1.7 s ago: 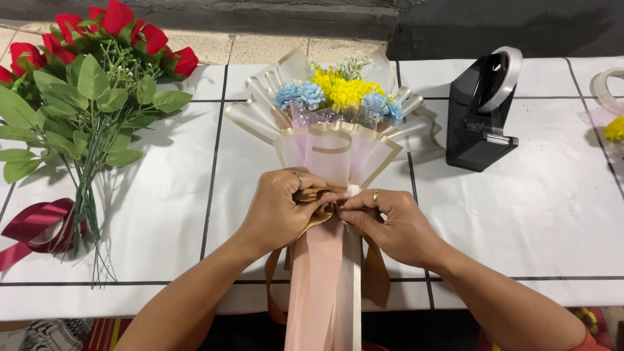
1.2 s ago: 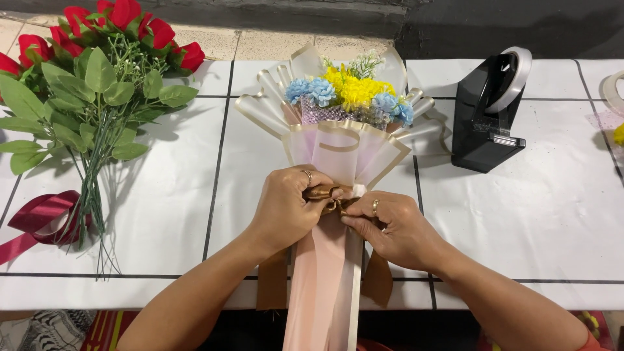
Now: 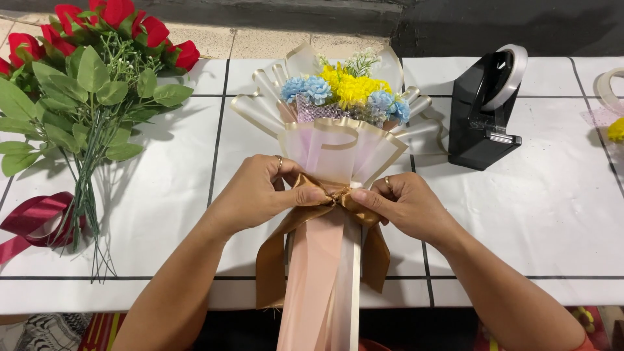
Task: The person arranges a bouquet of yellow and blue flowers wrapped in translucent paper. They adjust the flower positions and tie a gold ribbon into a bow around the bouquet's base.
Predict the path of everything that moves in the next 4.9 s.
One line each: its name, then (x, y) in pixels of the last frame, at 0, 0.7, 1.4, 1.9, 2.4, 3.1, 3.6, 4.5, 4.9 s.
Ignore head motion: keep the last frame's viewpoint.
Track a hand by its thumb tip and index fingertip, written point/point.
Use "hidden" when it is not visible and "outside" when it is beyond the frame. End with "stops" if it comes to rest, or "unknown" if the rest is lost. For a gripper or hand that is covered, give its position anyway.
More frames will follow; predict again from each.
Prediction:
left hand: (327, 194)/(316, 186) (326, 184)/(313, 169) (347, 208)/(328, 191) (340, 195)/(337, 192) (340, 198)/(338, 195) (336, 195)/(335, 196) (335, 196)/(336, 198) (343, 197)/(337, 198) (337, 198)/(342, 196)
right hand: (358, 192)/(368, 215) (363, 195)/(378, 224) (376, 190)/(368, 198) (364, 200)/(366, 193) (353, 230)/(360, 236) (353, 230)/(368, 214) (349, 221)/(359, 222) (364, 212)/(341, 214) (369, 278)/(370, 272)

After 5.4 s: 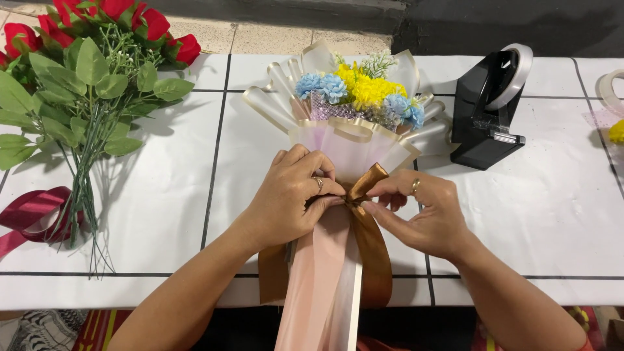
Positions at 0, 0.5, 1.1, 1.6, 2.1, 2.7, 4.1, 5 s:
wrapped bouquet of yellow and blue flowers: (344, 156) (344, 157) (344, 157) (343, 157) (340, 159) (342, 157) (345, 167) (344, 172)
gold satin ribbon: (351, 200) (350, 200) (339, 200) (339, 201) (340, 202) (339, 197) (357, 204) (357, 205)
left hand: (344, 194)/(338, 198) (344, 196)/(338, 199) (329, 198)/(310, 204) (324, 182)/(319, 182) (322, 176)/(317, 186) (324, 176)/(314, 184) (352, 198)/(360, 173) (340, 210)/(329, 143)
right hand: (367, 204)/(370, 193) (361, 217)/(352, 207) (355, 221)/(348, 205) (353, 230)/(348, 207) (367, 206)/(374, 189) (368, 192)/(379, 216) (380, 180)/(418, 162) (358, 228)/(361, 181)

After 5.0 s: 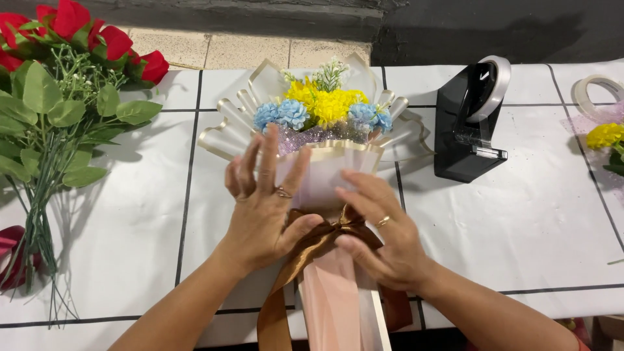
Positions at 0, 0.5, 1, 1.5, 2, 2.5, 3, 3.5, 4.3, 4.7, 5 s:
wrapped bouquet of yellow and blue flowers: (324, 182) (324, 182) (323, 177) (323, 172) (326, 171) (323, 167) (322, 165) (324, 169) (323, 173) (320, 174) (318, 173)
left hand: (322, 218)/(307, 152) (261, 183)/(219, 124) (261, 181)/(227, 126) (256, 172)/(222, 122) (249, 165)/(208, 115) (236, 152)/(191, 104) (221, 140)/(177, 92) (211, 138)/(163, 96) (238, 147)/(197, 108) (239, 145)/(200, 108) (239, 140)/(206, 109)
right hand: (340, 238)/(341, 190) (414, 162)/(403, 136) (400, 160)/(387, 154) (391, 161)/(388, 127) (379, 138)/(395, 105) (385, 149)/(388, 105) (392, 155)/(385, 104) (384, 151)/(385, 108) (375, 150)/(383, 109) (384, 153)/(391, 108) (380, 153)/(386, 125)

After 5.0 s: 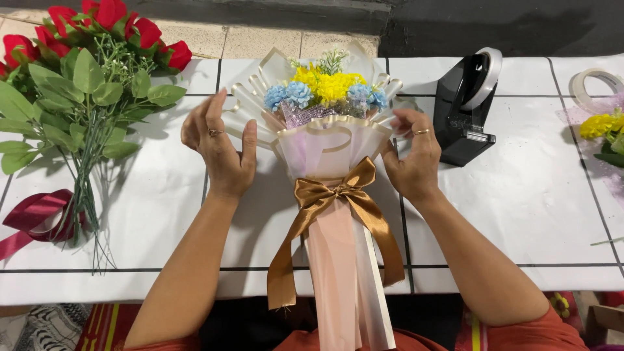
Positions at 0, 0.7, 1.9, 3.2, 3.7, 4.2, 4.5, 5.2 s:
wrapped bouquet of yellow and blue flowers: (328, 155) (331, 159) (350, 141) (339, 127) (337, 125) (339, 124) (338, 125) (342, 137)
gold satin ribbon: (336, 191) (331, 197) (353, 188) (349, 175) (347, 173) (347, 170) (346, 171) (344, 179)
left hand: (253, 123)/(224, 93) (293, 147)/(299, 184) (241, 115)/(268, 118) (252, 106)/(246, 116) (197, 70)/(201, 69) (212, 78)/(195, 66) (204, 80)/(180, 63) (251, 95)/(251, 83)
right hand: (389, 141)/(395, 113) (367, 158)/(360, 180) (372, 157)/(362, 150) (376, 168)/(369, 160) (376, 168)/(369, 160) (376, 172)/(368, 163) (378, 171)/(370, 161) (376, 167)/(369, 158)

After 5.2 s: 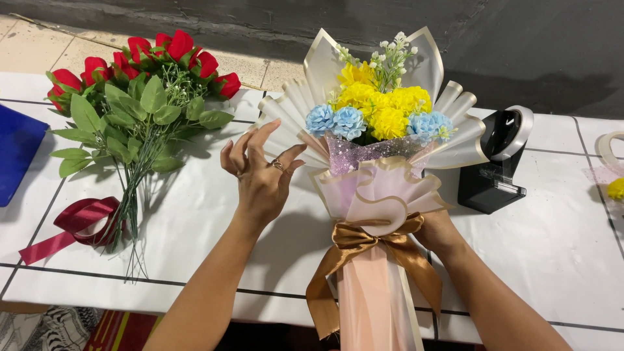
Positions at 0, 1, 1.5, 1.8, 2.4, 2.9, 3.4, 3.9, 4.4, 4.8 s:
wrapped bouquet of yellow and blue flowers: (372, 191) (367, 195) (356, 198) (357, 198) (358, 198) (354, 198) (348, 194) (346, 192) (344, 192) (323, 195)
gold satin ribbon: (376, 240) (373, 241) (363, 237) (364, 238) (367, 236) (367, 236) (367, 236) (367, 236) (363, 231) (325, 241)
left hand: (303, 161)/(302, 148) (303, 158)/(297, 157) (297, 156)/(292, 153) (291, 155)/(286, 158) (287, 160)/(285, 158) (289, 158)/(281, 141) (345, 226)/(345, 221) (367, 298)/(359, 192) (350, 255)/(316, 196) outside/(302, 274)
right hand: (406, 227)/(399, 216) (393, 206)/(386, 191) (386, 212)/(375, 201) (383, 212)/(374, 202) (404, 204)/(407, 208) (419, 169)/(422, 165) (408, 172)/(405, 163) (396, 189)/(398, 162) (388, 229)/(385, 233) (353, 267)/(347, 254)

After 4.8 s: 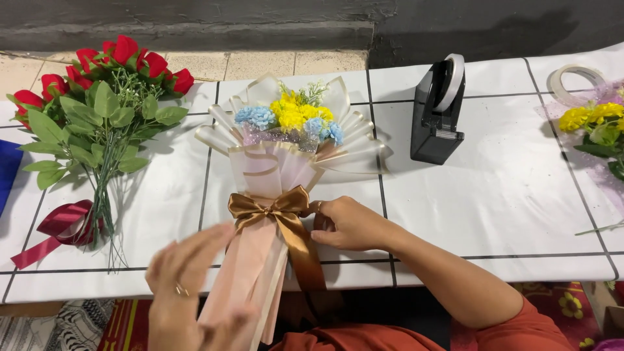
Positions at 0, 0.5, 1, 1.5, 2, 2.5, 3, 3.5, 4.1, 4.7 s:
wrapped bouquet of yellow and blue flowers: (277, 172) (271, 170) (272, 166) (273, 153) (291, 165) (289, 166) (289, 167) (289, 168) (291, 169) (299, 171)
gold satin ribbon: (270, 212) (267, 205) (261, 198) (257, 190) (283, 202) (282, 202) (280, 202) (279, 203) (279, 201) (291, 206)
left hand: (253, 308)/(226, 238) (324, 234)/(259, 192) (288, 228)/(236, 190) (286, 212)/(204, 172) (254, 220)/(227, 189) (264, 180)/(261, 187) (287, 218)/(266, 179) (277, 203)/(267, 198) (259, 181)/(264, 188) (293, 212)/(280, 188)
right hand: (313, 235)/(309, 225) (319, 232)/(303, 219) (312, 221)/(308, 212) (308, 211)/(309, 190) (311, 193)/(327, 192) (311, 212)/(324, 221) (314, 194)/(320, 209) (313, 195)/(318, 194) (306, 230)/(322, 239) (324, 182)/(320, 175)

